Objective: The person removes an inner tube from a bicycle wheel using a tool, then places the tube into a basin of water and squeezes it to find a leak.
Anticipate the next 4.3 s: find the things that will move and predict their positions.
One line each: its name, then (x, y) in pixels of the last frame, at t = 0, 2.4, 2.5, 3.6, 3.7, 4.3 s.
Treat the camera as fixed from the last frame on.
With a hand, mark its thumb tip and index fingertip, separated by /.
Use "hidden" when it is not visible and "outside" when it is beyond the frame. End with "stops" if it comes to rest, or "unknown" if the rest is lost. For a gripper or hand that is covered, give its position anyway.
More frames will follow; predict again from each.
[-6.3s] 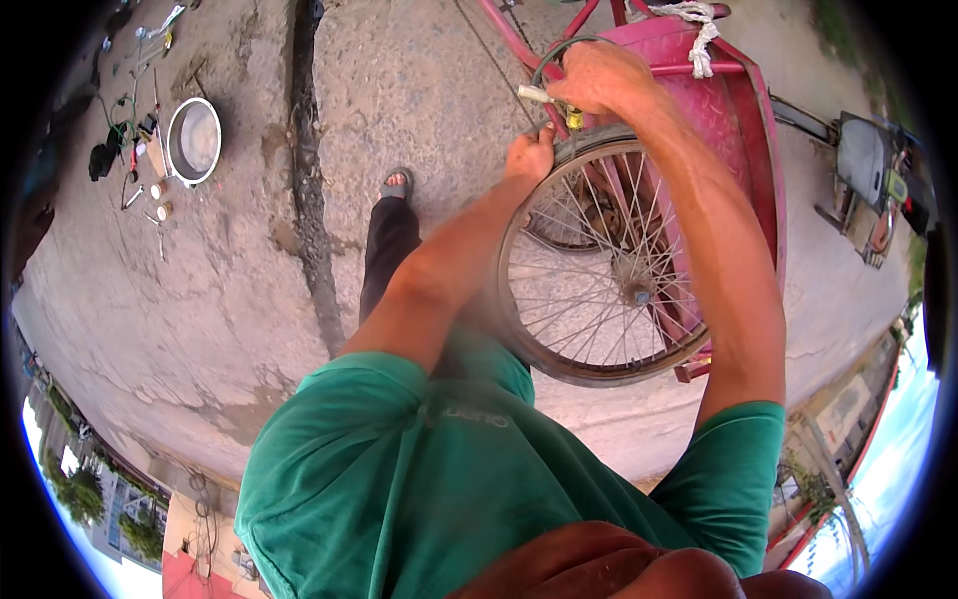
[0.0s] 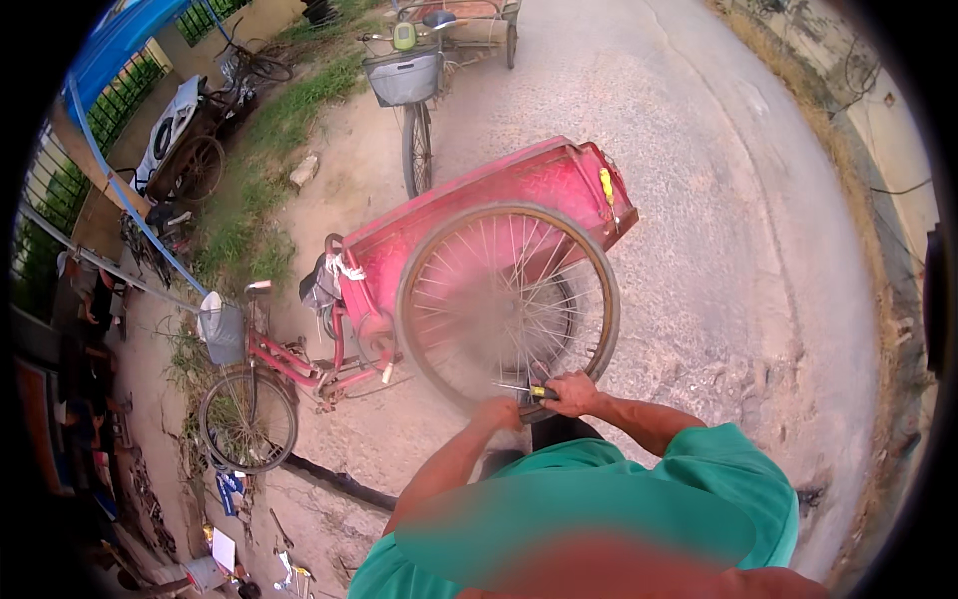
yellow and black screwdriver: (537, 392) (567, 358) (586, 329) (617, 277) stops
black rubber inner tube: hidden (449, 408) (437, 406) (463, 363) (430, 406) (372, 390)
left hand: (512, 428)/(508, 414) (463, 410)/(459, 401) (448, 399)/(444, 393) (451, 390)/(441, 404) (432, 425)/(407, 438) (378, 397)/(367, 391)
right hand: (543, 403)/(551, 390) (552, 378)/(553, 364) (581, 339)/(586, 326) (602, 282)/(620, 281) (601, 276)/(618, 274) (604, 284)/(619, 283)

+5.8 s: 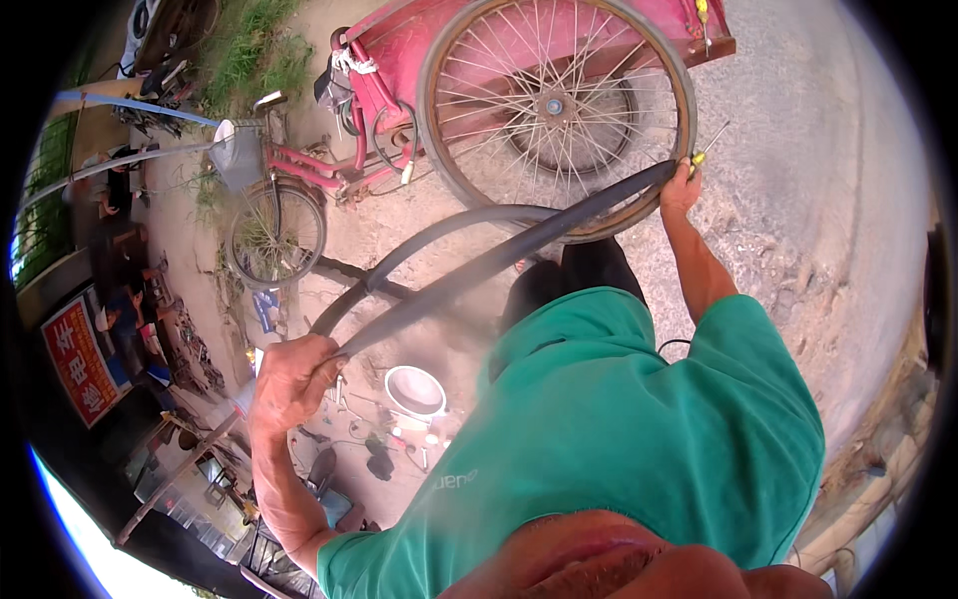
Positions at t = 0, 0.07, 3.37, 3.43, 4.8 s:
yellow and black screwdriver: (698, 160) (693, 169) (688, 93) (688, 90) (688, 80)
black rubber inner tube: (337, 341) (321, 354) (506, 219) (505, 218) (524, 230)
left hand: (350, 362)/(348, 357) (322, 368)/(322, 361) (552, 249)/(545, 233) (553, 249)/(546, 234) (577, 266)/(565, 245)
right hand: (685, 154)/(687, 158) (680, 168)/(682, 171) (665, 102)/(693, 98) (664, 100)/(692, 95) (665, 92)/(692, 88)

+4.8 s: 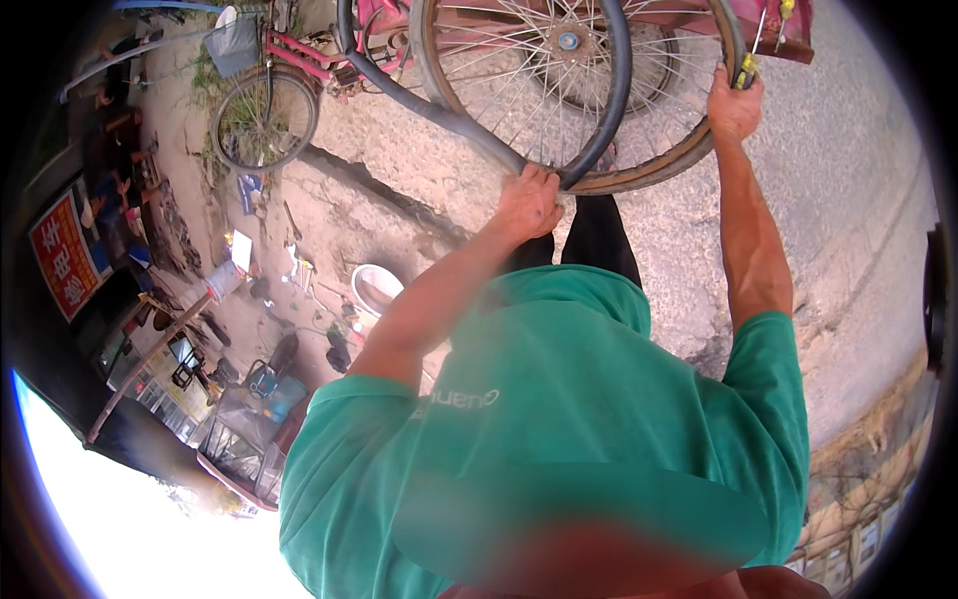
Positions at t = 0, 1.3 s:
yellow and black screwdriver: (748, 63) (598, 160)
black rubber inner tube: (509, 159) (563, 163)
spoked wheel with brown tire: (569, 40) (591, 37)
left hand: (558, 213)/(551, 186) (532, 157)/(556, 147)
right hand: (717, 63)/(750, 73) (605, 167)/(610, 150)

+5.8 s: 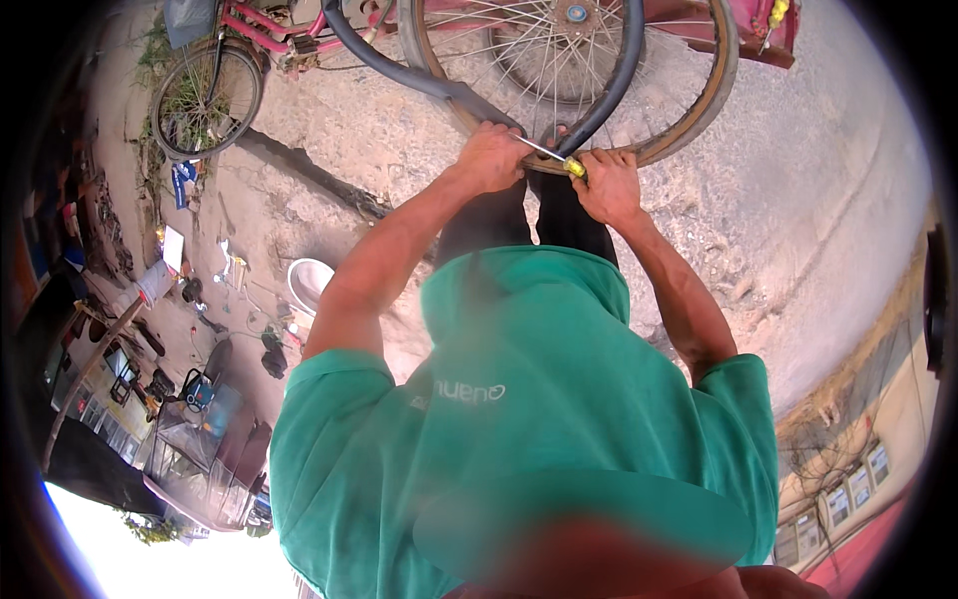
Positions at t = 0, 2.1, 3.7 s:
yellow and black screwdriver: (572, 166) (583, 170) (581, 147)
black rubber inner tube: (506, 126) (481, 151) (499, 167)
left hand: (518, 172)/(528, 151) (549, 178)/(546, 159) (560, 201)/(550, 173)
right hand: (579, 175)/(583, 163) (585, 181)/(593, 169) (589, 162)/(586, 132)

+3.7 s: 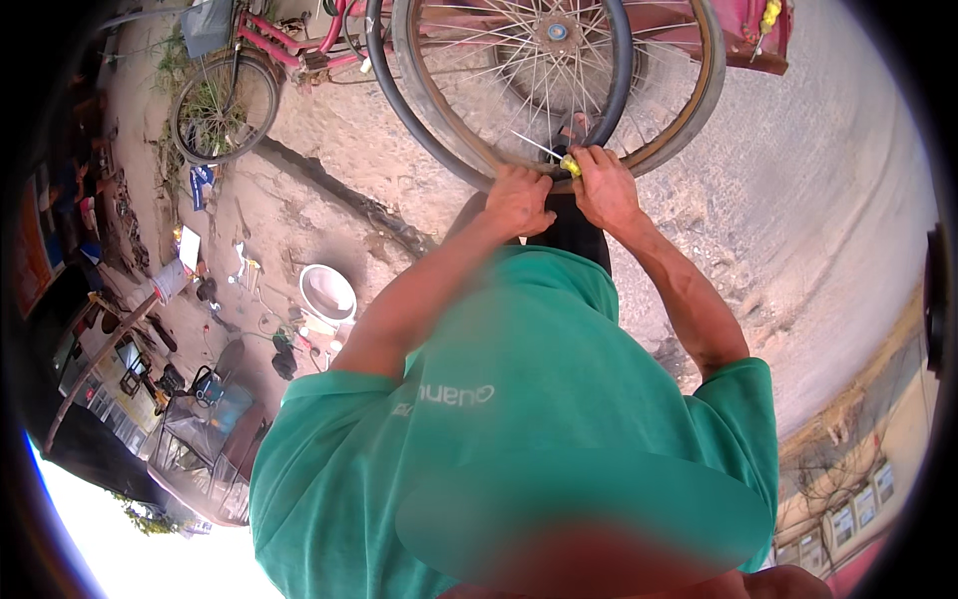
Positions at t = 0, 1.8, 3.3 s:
yellow and black screwdriver: (569, 163) (584, 178) hidden
black rubber inner tube: (491, 183) (513, 190) (513, 193)
spoked wheel with brown tire: (557, 31) (577, 35) (579, 36)
left hand: (550, 215)/(541, 188) (572, 217)/(564, 186) (573, 221)/(562, 187)

